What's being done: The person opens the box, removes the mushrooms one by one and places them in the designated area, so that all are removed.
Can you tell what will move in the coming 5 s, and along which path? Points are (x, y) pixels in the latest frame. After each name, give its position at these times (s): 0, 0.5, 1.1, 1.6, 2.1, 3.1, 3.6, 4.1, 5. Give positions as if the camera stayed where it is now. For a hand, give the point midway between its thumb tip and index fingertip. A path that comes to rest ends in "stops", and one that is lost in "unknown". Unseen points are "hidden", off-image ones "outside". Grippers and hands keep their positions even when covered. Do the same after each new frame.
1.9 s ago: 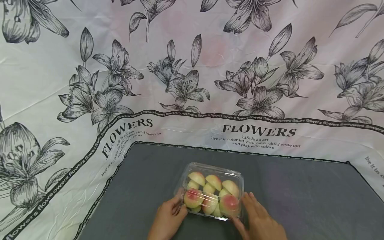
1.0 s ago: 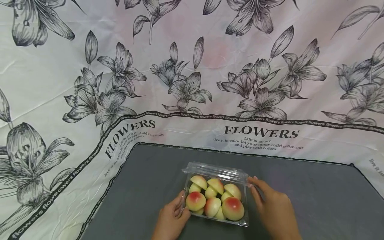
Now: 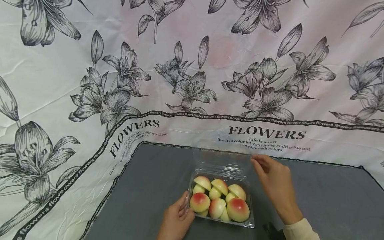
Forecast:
right hand: (254, 158) (252, 154) (249, 154) (248, 157) (247, 161) (247, 166) (252, 163) (238, 181) (239, 194)

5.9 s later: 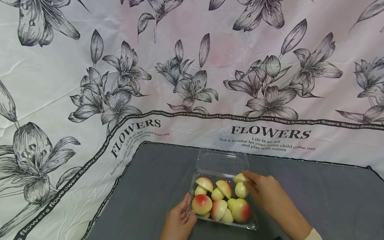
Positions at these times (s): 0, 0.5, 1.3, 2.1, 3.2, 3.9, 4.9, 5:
pale yellow mushroom with reddish cap: (242, 185) (254, 179) (268, 183) stops
right hand: (246, 178) (259, 169) (271, 173) (267, 176) (265, 179) (247, 186) (231, 184) (229, 185)

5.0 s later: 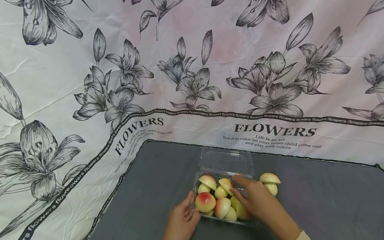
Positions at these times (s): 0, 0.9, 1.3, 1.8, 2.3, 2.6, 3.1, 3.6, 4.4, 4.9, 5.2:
pale yellow mushroom with reddish cap: (224, 188) (223, 188) (223, 188) (224, 185) (229, 183) (230, 182) (243, 181) (261, 177) (288, 177) (295, 181) (296, 182)
right hand: (233, 183) (227, 188) (228, 187) (230, 182) (234, 178) (236, 175) (249, 175) (268, 171) (294, 169) (299, 173) (299, 176)

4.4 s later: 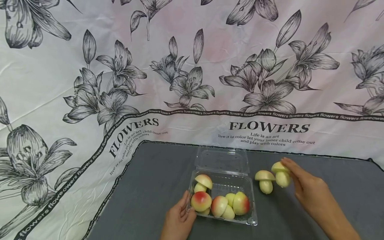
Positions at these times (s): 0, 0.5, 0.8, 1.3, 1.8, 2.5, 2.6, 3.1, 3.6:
pale yellow mushroom with reddish cap: (281, 173) (288, 177) (289, 178) (289, 181) stops
right hand: (288, 165) (292, 169) (293, 172) (291, 179) (291, 180) (287, 178) (286, 177) (285, 174) (272, 169)

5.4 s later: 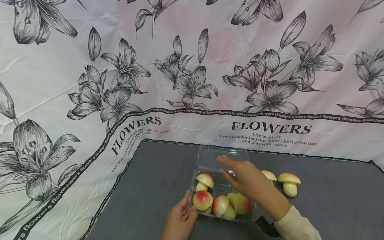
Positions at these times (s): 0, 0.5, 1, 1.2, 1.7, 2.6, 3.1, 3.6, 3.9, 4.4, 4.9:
pale yellow mushroom with reddish cap: (204, 183) (204, 183) (204, 183) (203, 182) (203, 183) (207, 182) (212, 182) (216, 180) (222, 177) (232, 174) (243, 173)
right hand: (220, 166) (213, 172) (208, 176) (207, 179) (206, 183) (210, 177) (215, 174) (220, 173) (225, 170) (237, 168) (249, 167)

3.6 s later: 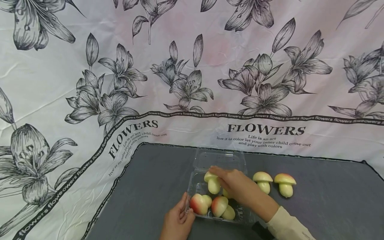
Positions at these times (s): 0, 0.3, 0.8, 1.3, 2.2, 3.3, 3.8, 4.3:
pale yellow mushroom with reddish cap: (213, 182) (218, 179) (228, 175) (239, 174) (258, 175) (282, 174) (295, 175) (304, 178)
right hand: (216, 174) (222, 171) (233, 169) (245, 168) (266, 169) (290, 168) (303, 170) (312, 173)

